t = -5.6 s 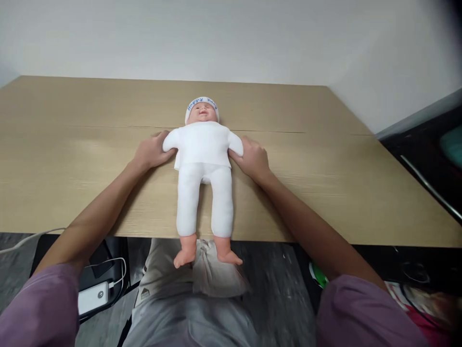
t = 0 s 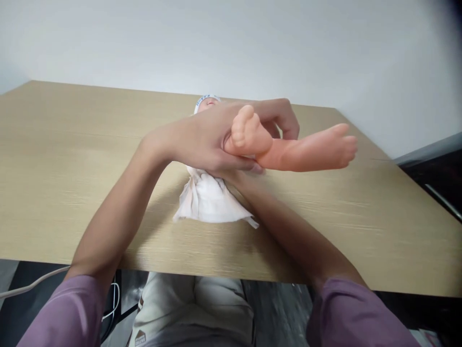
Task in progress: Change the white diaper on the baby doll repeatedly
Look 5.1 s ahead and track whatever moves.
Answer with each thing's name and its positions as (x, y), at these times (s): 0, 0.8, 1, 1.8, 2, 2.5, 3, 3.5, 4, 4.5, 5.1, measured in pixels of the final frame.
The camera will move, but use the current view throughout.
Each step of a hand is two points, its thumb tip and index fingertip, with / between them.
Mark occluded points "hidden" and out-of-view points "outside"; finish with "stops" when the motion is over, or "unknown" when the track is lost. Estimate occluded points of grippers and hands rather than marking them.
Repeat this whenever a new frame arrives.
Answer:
white diaper with orange print: (211, 196) (214, 202) (213, 199) (213, 199) (213, 199) (216, 176) (212, 154) (213, 161) (212, 167) stops
left hand: (262, 165)/(289, 141) (254, 203)/(277, 186) (200, 212)/(214, 194) (172, 207)/(194, 205) (190, 221)/(199, 206) (197, 164)/(199, 162) (209, 122)/(197, 135) (204, 132)/(197, 146) (241, 148)/(236, 144) (239, 162)/(233, 148) (239, 164)/(234, 146)
right hand: (227, 152)/(225, 148) (235, 186)/(243, 153) (251, 200)/(233, 192) (257, 202)/(239, 204) (232, 227)/(228, 197) (247, 170)/(236, 169) (225, 130)/(227, 138) (234, 145)/(237, 152) (242, 164)/(247, 165) stops

